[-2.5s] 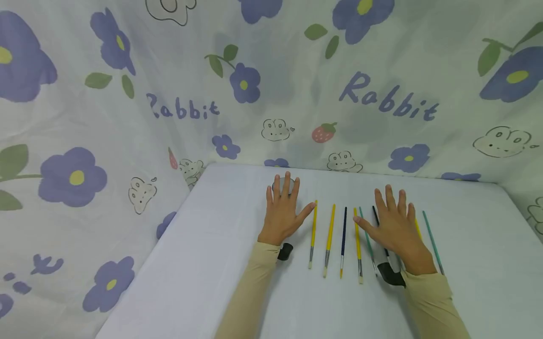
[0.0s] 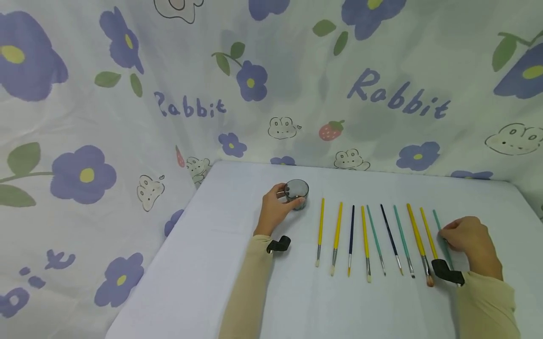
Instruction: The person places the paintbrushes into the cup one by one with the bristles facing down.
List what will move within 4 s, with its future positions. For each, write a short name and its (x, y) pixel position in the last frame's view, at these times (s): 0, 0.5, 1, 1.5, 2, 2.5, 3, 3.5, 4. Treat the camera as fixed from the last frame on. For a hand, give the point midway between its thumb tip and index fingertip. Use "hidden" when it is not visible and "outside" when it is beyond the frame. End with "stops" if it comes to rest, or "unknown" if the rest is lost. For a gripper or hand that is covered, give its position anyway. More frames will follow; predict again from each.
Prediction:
teal paintbrush: (443, 243) (444, 245) (438, 232) (431, 217) (405, 201) (369, 182) (346, 171) (327, 165) (315, 174)

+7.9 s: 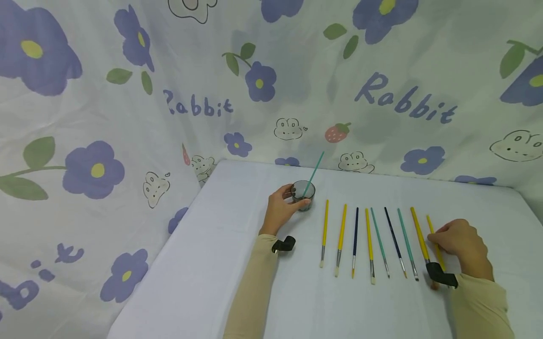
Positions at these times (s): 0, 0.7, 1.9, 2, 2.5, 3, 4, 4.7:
thin yellow paintbrush: (438, 250) (435, 238) (394, 199) (389, 194) (367, 181) (349, 170) (323, 175) (313, 177)
right hand: (430, 241) (431, 226) (393, 190) (389, 186) (368, 174) (348, 164) (319, 169) (322, 171)

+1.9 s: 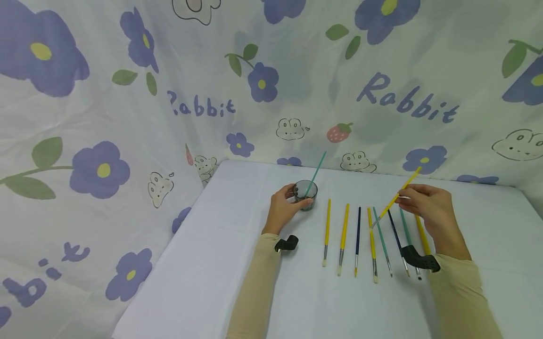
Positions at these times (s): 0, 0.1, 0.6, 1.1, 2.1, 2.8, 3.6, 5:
thin yellow paintbrush: (396, 198) (391, 194) (370, 181) (352, 170) (325, 175) (316, 177) stops
right hand: (396, 189) (392, 186) (370, 174) (350, 163) (321, 169) (324, 171) (386, 186) (419, 221)

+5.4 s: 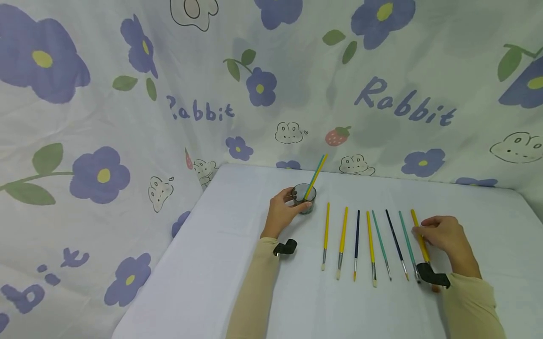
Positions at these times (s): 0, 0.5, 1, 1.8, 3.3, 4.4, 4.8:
thick yellow paintbrush: (424, 250) (424, 250) (420, 242) (393, 210) (336, 171) (317, 178) (317, 178)
right hand: (415, 229) (417, 236) (418, 224) (396, 198) (336, 163) (326, 172) (354, 178)

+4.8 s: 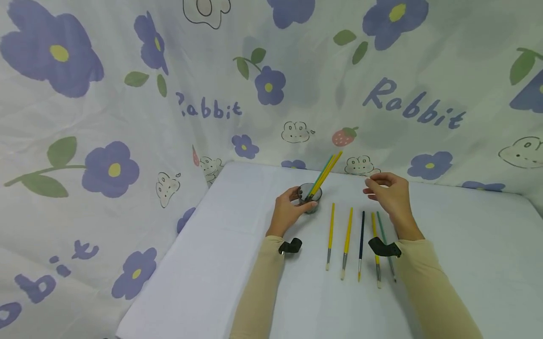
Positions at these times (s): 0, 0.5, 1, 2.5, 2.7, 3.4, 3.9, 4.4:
teal paintbrush: (415, 249) (415, 249) (415, 249) (417, 241) (412, 236) (387, 202) (368, 186) (353, 175)
right hand: (361, 179) (401, 199) (408, 215) (411, 226) (408, 218) (392, 190) (373, 176) (356, 167)

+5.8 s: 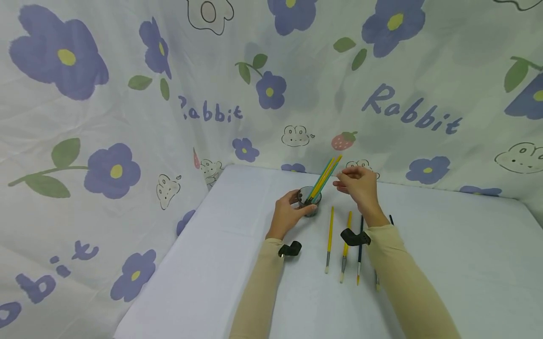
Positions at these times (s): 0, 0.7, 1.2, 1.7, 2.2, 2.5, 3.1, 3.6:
dark navy paintbrush: (401, 250) (401, 250) (401, 250) (402, 250) (408, 253) (408, 248) (396, 215) (375, 190)
right hand: (333, 174) (384, 193) (393, 212) (392, 231) (397, 240) (398, 234) (394, 205) (377, 181)

